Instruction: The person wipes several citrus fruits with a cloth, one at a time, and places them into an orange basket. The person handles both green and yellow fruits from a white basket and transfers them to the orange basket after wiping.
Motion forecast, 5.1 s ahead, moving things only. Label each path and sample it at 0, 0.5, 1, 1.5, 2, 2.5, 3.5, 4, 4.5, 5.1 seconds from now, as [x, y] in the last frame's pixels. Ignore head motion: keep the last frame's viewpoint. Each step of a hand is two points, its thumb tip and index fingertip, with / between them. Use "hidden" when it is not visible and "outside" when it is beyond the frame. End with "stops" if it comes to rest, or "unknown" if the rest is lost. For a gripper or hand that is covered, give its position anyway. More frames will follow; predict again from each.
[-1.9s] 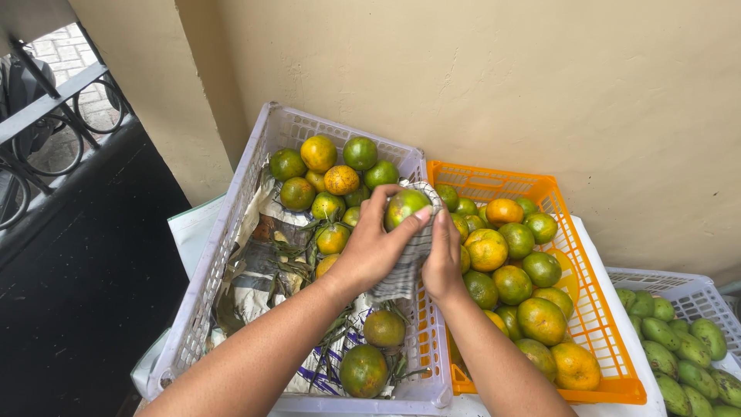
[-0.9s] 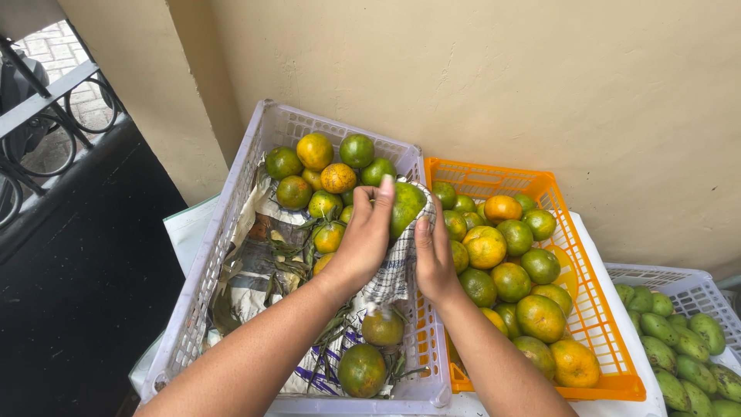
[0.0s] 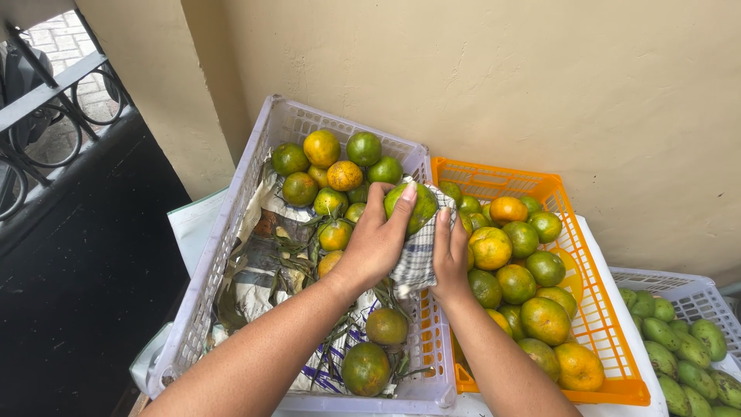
green citrus fruit: [411, 207] [419, 217] [419, 211] [415, 203] [405, 202] [413, 217] [407, 206] [411, 214] [418, 210] [425, 222]
left hand: [415, 182]/[408, 191] [429, 210]/[425, 190] [427, 215]/[423, 193] [396, 189]/[401, 178] [393, 171]/[387, 175] [435, 210]/[425, 198] [415, 181]/[411, 185] [393, 177]/[411, 193] [417, 198]/[411, 188] [434, 239]/[438, 198]
right hand: [449, 209]/[425, 197] [461, 215]/[439, 189] [446, 212]/[429, 186] [433, 216]/[427, 186] [440, 212]/[426, 189] [450, 217]/[425, 184] [421, 221]/[429, 181] [446, 206]/[419, 197] [458, 198]/[425, 201] [467, 215]/[441, 186]

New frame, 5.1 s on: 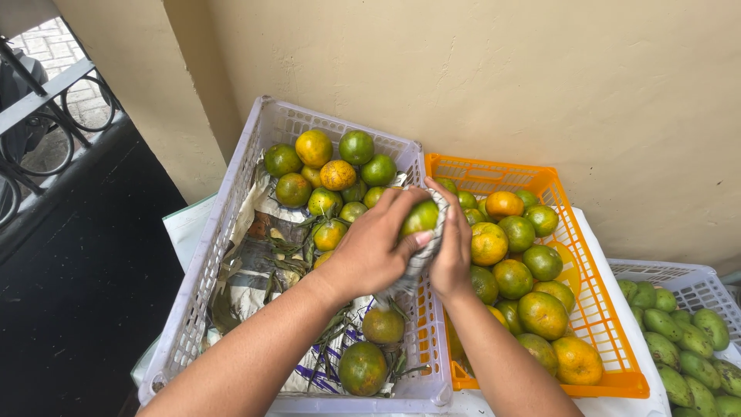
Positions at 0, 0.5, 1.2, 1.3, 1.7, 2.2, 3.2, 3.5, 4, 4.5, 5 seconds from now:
green citrus fruit: [419, 219] [403, 195] [412, 202] [401, 195] [396, 195] [405, 197] [402, 198] [399, 202] [412, 215] [408, 196] [425, 203]
checkered cloth: [423, 253] [412, 231] [413, 253] [403, 235] [408, 237] [415, 225] [409, 235] [406, 242] [433, 249] [418, 231] [439, 236]
left hand: [428, 235]/[431, 194] [394, 192]/[396, 172] [392, 200]/[405, 179] [376, 187]/[393, 174] [403, 181]/[393, 174] [400, 185]/[409, 176] [385, 171]/[386, 187] [375, 170]/[385, 190] [421, 232]/[438, 204] [414, 183]/[404, 174] [412, 212]/[420, 173]
right hand: [461, 211]/[435, 182] [420, 217]/[425, 182] [435, 213]/[427, 182] [403, 222]/[428, 175] [427, 216]/[425, 182] [422, 220]/[423, 179] [394, 232]/[429, 178] [421, 218]/[427, 182] [446, 219]/[425, 202] [427, 217]/[430, 180] [433, 203]/[434, 180]

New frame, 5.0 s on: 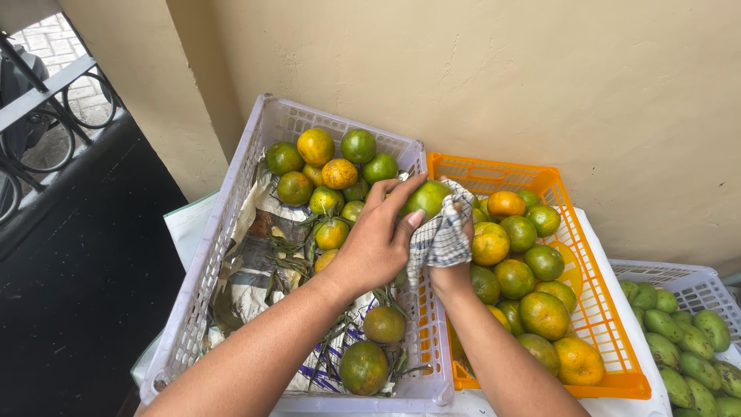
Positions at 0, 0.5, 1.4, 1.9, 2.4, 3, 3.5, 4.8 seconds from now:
green citrus fruit: [427, 203] [399, 192] [412, 201] [420, 204] [419, 218] [418, 205] [423, 202] [410, 197]
checkered cloth: [441, 235] [418, 244] [425, 237] [437, 244] [445, 243] [432, 242] [435, 244] [418, 250]
left hand: [414, 212]/[422, 172] [384, 170]/[380, 167] [411, 186]/[394, 170] [404, 193]/[415, 170] [424, 228]/[437, 188] [424, 206]/[414, 176] [428, 206]/[418, 168] [410, 194]/[410, 170]
right hand: [436, 202]/[437, 180] [417, 217]/[431, 186] [411, 209]/[426, 181] [427, 204]/[444, 172] [433, 216]/[445, 178] [431, 206]/[438, 170] [427, 211]/[445, 170] [392, 221]/[425, 176]

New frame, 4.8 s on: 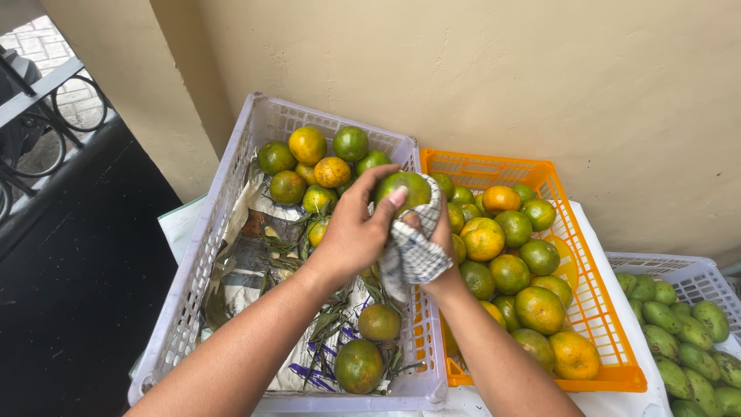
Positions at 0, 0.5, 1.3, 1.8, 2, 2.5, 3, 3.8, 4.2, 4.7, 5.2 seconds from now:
green citrus fruit: [403, 195] [387, 191] [398, 198] [405, 214] [415, 225] [397, 201] [409, 221] [427, 216] [419, 212] [405, 205] [413, 203]
checkered cloth: [412, 248] [402, 231] [409, 237] [414, 189] [402, 266] [412, 222] [402, 268] [425, 276] [413, 265] [401, 249] [418, 232]
left hand: [402, 192]/[402, 167] [403, 179]/[380, 178] [418, 204]/[388, 174] [411, 198]/[407, 185] [413, 203]/[420, 195] [398, 178]/[407, 176] [419, 217]/[424, 196] [423, 238]/[437, 182] [418, 215]/[419, 175] [408, 198]/[397, 189] [418, 213]/[409, 179]
right hand: [384, 219]/[418, 173] [389, 237]/[415, 178] [429, 211]/[428, 169] [436, 219]/[420, 179] [460, 214]/[424, 185] [415, 225]/[422, 192] [443, 208]/[417, 193] [452, 209]/[418, 182] [450, 207]/[433, 184] [449, 201]/[427, 176] [445, 206]/[426, 177]

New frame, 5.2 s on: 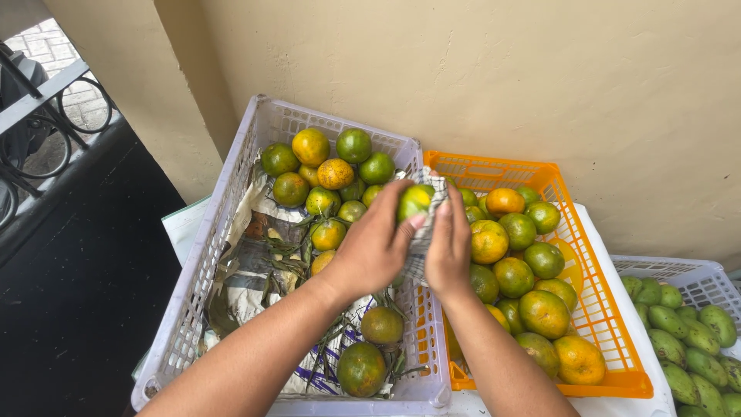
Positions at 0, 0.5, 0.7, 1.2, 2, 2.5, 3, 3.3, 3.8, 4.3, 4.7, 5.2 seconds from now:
green citrus fruit: [416, 205] [387, 188] [410, 207] [398, 192] [396, 192] [403, 201] [402, 206] [395, 191] [412, 215] [388, 196] [403, 204] [405, 197]
checkered cloth: [421, 234] [403, 206] [420, 236] [413, 219] [408, 230] [407, 241] [407, 247] [402, 235] [406, 260] [405, 224] [407, 254] [406, 241]
left hand: [421, 215]/[412, 182] [384, 188]/[377, 166] [412, 208]/[406, 180] [399, 195]/[394, 170] [403, 192]/[387, 168] [410, 197]/[398, 169] [421, 215]/[409, 179] [394, 184]/[380, 172] [422, 227]/[425, 181] [390, 181]/[390, 173] [408, 202]/[410, 180] [410, 199]/[402, 165]
right hand: [448, 209]/[430, 179] [409, 208]/[409, 168] [453, 200]/[434, 174] [437, 203]/[434, 167] [432, 199]/[414, 187] [444, 203]/[424, 175] [441, 201]/[424, 170] [420, 208]/[421, 168] [458, 197]/[428, 174] [414, 210]/[409, 182] [442, 203]/[422, 174] [441, 200]/[433, 176]

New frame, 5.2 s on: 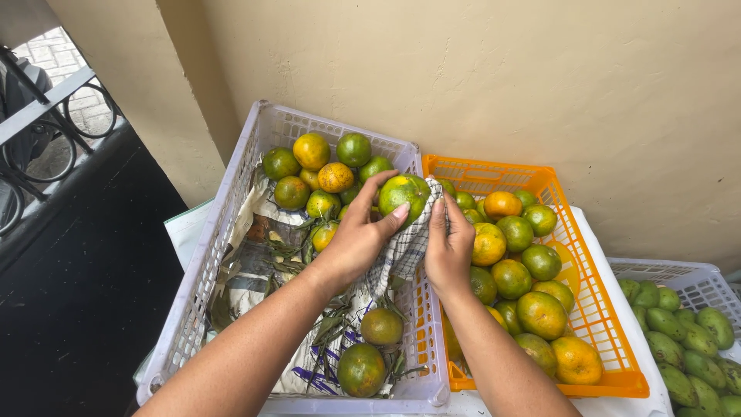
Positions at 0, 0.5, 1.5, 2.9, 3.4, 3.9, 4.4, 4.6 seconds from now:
green citrus fruit: [404, 199] [405, 211] [404, 212] [406, 205] [421, 202] [454, 194] [493, 195] [485, 200]
checkered cloth: [405, 243] [409, 252] [405, 257] [382, 274] stops
left hand: [408, 201]/[401, 168] [400, 200]/[400, 180] [422, 216]/[413, 184] [378, 190]/[389, 178] [406, 204]/[397, 183] [449, 200]/[434, 178] [472, 221]/[470, 199] [470, 219]/[469, 196]
right hand: [439, 202]/[431, 179] [441, 203]/[426, 182] [434, 207]/[422, 175] [408, 211]/[414, 180] [420, 201]/[434, 183] [450, 191]/[467, 176] [485, 197]/[509, 190] [480, 203]/[493, 188]

